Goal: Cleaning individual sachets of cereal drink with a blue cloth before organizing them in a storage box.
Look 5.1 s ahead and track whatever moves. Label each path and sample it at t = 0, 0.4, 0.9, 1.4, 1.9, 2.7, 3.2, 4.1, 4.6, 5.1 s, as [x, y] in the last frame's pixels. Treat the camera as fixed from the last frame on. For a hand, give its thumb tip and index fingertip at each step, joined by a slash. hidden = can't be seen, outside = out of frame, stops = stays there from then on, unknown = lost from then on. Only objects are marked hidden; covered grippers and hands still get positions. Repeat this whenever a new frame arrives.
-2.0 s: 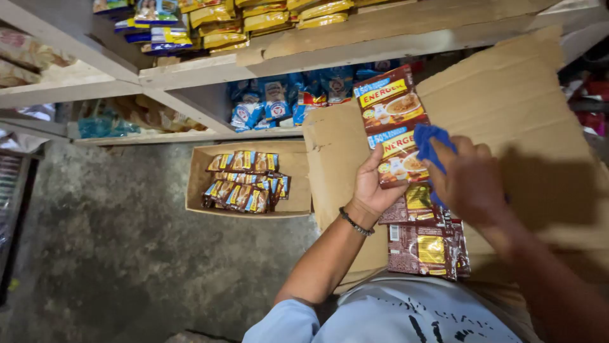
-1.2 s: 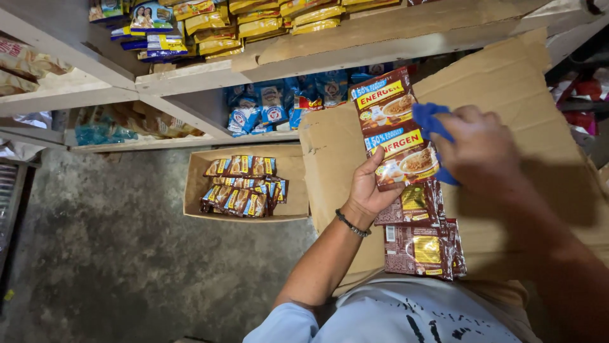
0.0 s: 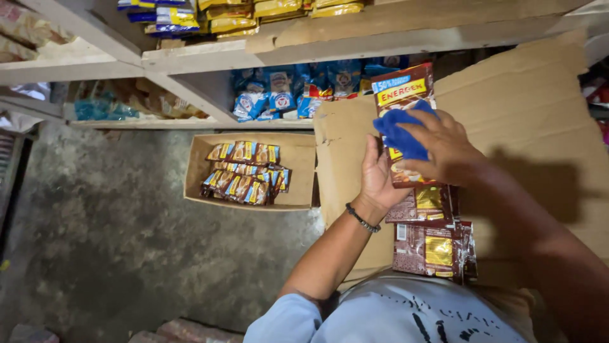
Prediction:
blue cloth: [404, 131] [407, 132] [419, 116] [399, 178] [408, 125] [507, 134] [440, 187] [452, 173] [498, 150] [442, 181]
strip of brown Energen sachets: [411, 154] [412, 156] [413, 155] [410, 152] [416, 154] [425, 158] [432, 152] [421, 151] [427, 175] [425, 167]
left hand: [364, 135]/[404, 132] [382, 135]/[408, 137] [368, 135]/[408, 135] [349, 140]/[393, 140] [350, 139]/[399, 129] [402, 138]/[430, 139] [401, 137]/[432, 145] [384, 139]/[423, 141] [374, 141]/[426, 140] [379, 141]/[431, 151]
right hand: [402, 167]/[399, 126] [393, 167]/[401, 131] [407, 134]/[394, 115] [392, 201]/[382, 186] [388, 141]/[383, 130] [481, 146]/[477, 131] [419, 207]/[412, 183] [443, 191]/[429, 174] [480, 168]/[475, 147] [427, 200]/[418, 179]

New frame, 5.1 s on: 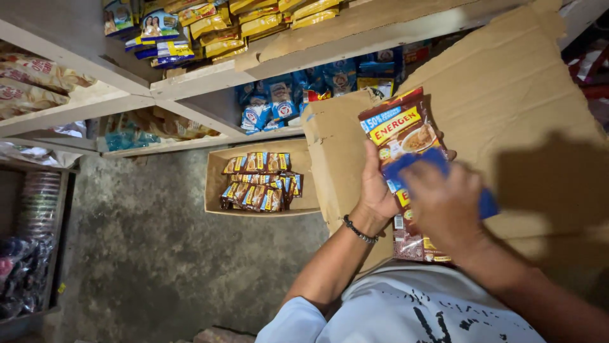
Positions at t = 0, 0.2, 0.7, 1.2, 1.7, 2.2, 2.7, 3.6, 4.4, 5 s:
blue cloth: [428, 173] [403, 186] [436, 165] [442, 120] [457, 121] [407, 145] [463, 101] [397, 159] [436, 117] [452, 110]
strip of brown Energen sachets: [411, 162] [405, 157] [408, 175] [418, 181] [426, 180] [427, 175] [424, 184] [421, 143] [416, 194] [419, 179]
left hand: [364, 141]/[416, 146] [347, 138]/[419, 125] [363, 144]/[404, 143] [382, 151]/[420, 146] [376, 134]/[425, 134] [353, 137]/[397, 139] [358, 127]/[414, 126] [334, 129]/[404, 143] [346, 136]/[420, 127] [337, 140]/[415, 125]
right hand: [416, 193]/[404, 174] [387, 205]/[376, 189] [424, 188]/[413, 169] [429, 138]/[428, 113] [437, 137]/[436, 116] [392, 165]/[384, 142] [442, 117]/[446, 94] [381, 185]/[370, 160] [417, 146]/[412, 115] [445, 135]/[439, 107]

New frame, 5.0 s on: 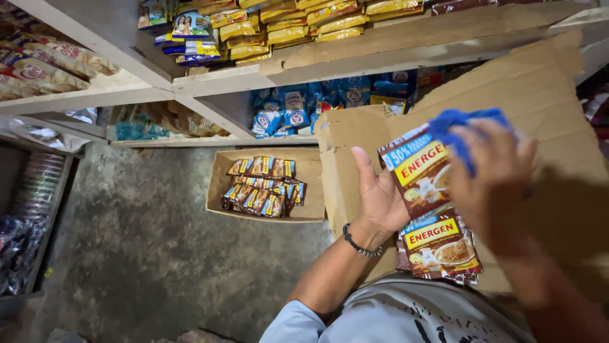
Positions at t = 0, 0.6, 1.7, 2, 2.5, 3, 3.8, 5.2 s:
blue cloth: [466, 131] [521, 125] [454, 115] [405, 180] [458, 96] [407, 165] [535, 115] [495, 98]
strip of brown Energen sachets: [428, 195] [442, 208] [426, 200] [434, 152] [420, 181] [426, 148] [435, 190] [436, 191]
left hand: [352, 150]/[429, 143] [394, 159]/[447, 163] [356, 122]/[439, 117] [339, 113]/[433, 114] [341, 128]/[424, 116] [341, 125]/[415, 138] [360, 128]/[443, 129] [362, 136]/[434, 142]
right hand: [458, 155]/[455, 128] [513, 135]/[522, 113] [432, 150]/[432, 109] [378, 205]/[368, 180] [439, 119]/[438, 86] [392, 184]/[384, 161] [524, 123]/[539, 97] [474, 115]/[485, 90]

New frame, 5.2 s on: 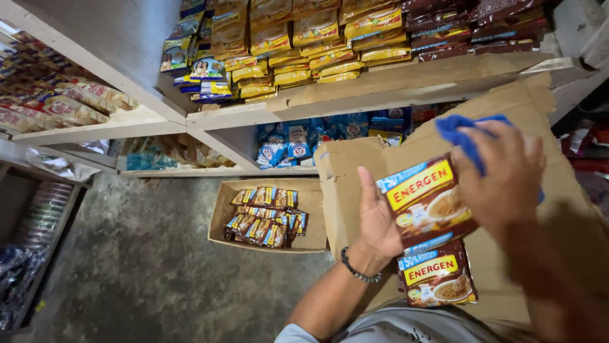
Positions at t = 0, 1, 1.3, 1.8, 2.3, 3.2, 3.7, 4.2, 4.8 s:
blue cloth: [476, 138] [498, 280] [511, 283] [448, 169] [432, 166] [492, 238] [509, 271] [456, 175] [448, 138]
strip of brown Energen sachets: [430, 221] [418, 236] [415, 209] [416, 217] [420, 224] [421, 216] [421, 200] [427, 203] [423, 215]
left hand: [360, 169]/[425, 176] [347, 173]/[433, 177] [330, 163]/[427, 139] [364, 168]/[441, 171] [360, 167]/[428, 163] [355, 182]/[422, 180] [337, 157]/[401, 145] [350, 165]/[433, 147] [358, 181]/[432, 163]
right hand: [459, 153]/[467, 131] [511, 260]/[465, 226] [515, 277]/[486, 242] [422, 196]/[433, 160] [415, 190]/[410, 159] [506, 208]/[475, 188] [512, 246]/[484, 233] [440, 209]/[443, 174] [434, 149]/[440, 130]

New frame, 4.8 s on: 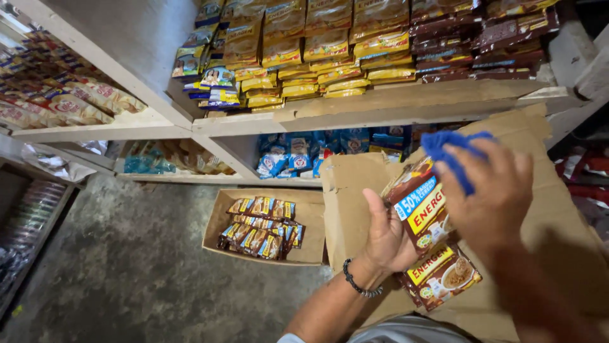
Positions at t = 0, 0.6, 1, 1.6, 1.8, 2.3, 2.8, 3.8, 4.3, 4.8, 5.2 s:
blue cloth: [457, 154] [459, 172] [497, 238] [486, 247] [499, 276] [493, 293] [556, 219] [441, 171] [504, 86] [447, 169] [466, 99]
strip of brown Energen sachets: [428, 229] [425, 223] [419, 222] [421, 235] [420, 241] [408, 195] [438, 191] [452, 150] [447, 180] [438, 147] [441, 164]
left hand: [365, 192]/[439, 178] [349, 181]/[422, 170] [352, 181]/[415, 175] [345, 212]/[417, 217] [343, 190]/[413, 193] [331, 151]/[421, 122] [377, 131]/[427, 124] [380, 108]/[445, 150] [403, 129]/[466, 118] [351, 110]/[427, 84] [370, 134]/[441, 115]
right hand: [442, 164]/[449, 146] [449, 189]/[453, 167] [509, 213]/[487, 169] [499, 215]/[458, 199] [512, 242]/[470, 217] [499, 265]/[467, 251] [572, 219]/[588, 187] [412, 193]/[412, 167] [486, 105]/[498, 75] [421, 194]/[417, 185] [437, 113]/[446, 88]

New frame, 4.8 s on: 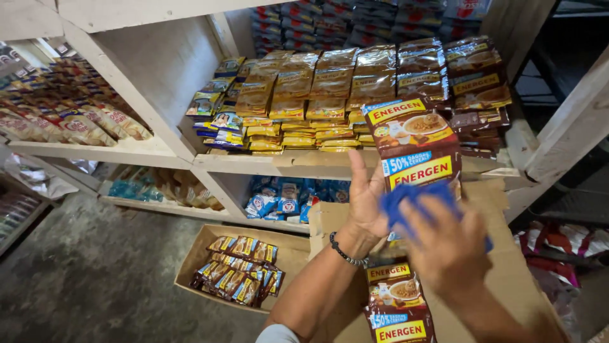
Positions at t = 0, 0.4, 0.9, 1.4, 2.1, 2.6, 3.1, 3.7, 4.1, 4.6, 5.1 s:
blue cloth: [423, 208] [437, 154] [404, 216] [410, 197] [447, 166] [428, 173] [430, 168] [425, 150] [427, 202] [438, 183] [438, 249]
strip of brown Energen sachets: [417, 191] [419, 204] [407, 197] [409, 218] [416, 246] [414, 252] [402, 243] [403, 242] [393, 239] [398, 232] [391, 192]
left hand: [350, 154]/[409, 142] [364, 174]/[420, 166] [344, 166]/[418, 159] [365, 167]/[412, 179] [403, 185]/[436, 176] [401, 195]/[426, 191] [390, 194]/[397, 158] [369, 186]/[417, 185] [352, 178]/[401, 177] [363, 176]/[410, 176] [343, 95]/[380, 102]
right hand: [403, 228]/[399, 218] [417, 162]/[424, 143] [376, 238]/[375, 213] [388, 213]/[393, 191] [431, 182]/[438, 162] [420, 189]/[419, 170] [419, 185]/[426, 165] [421, 161]/[423, 141] [417, 211]/[427, 191] [427, 195]/[440, 172] [424, 240]/[418, 231]

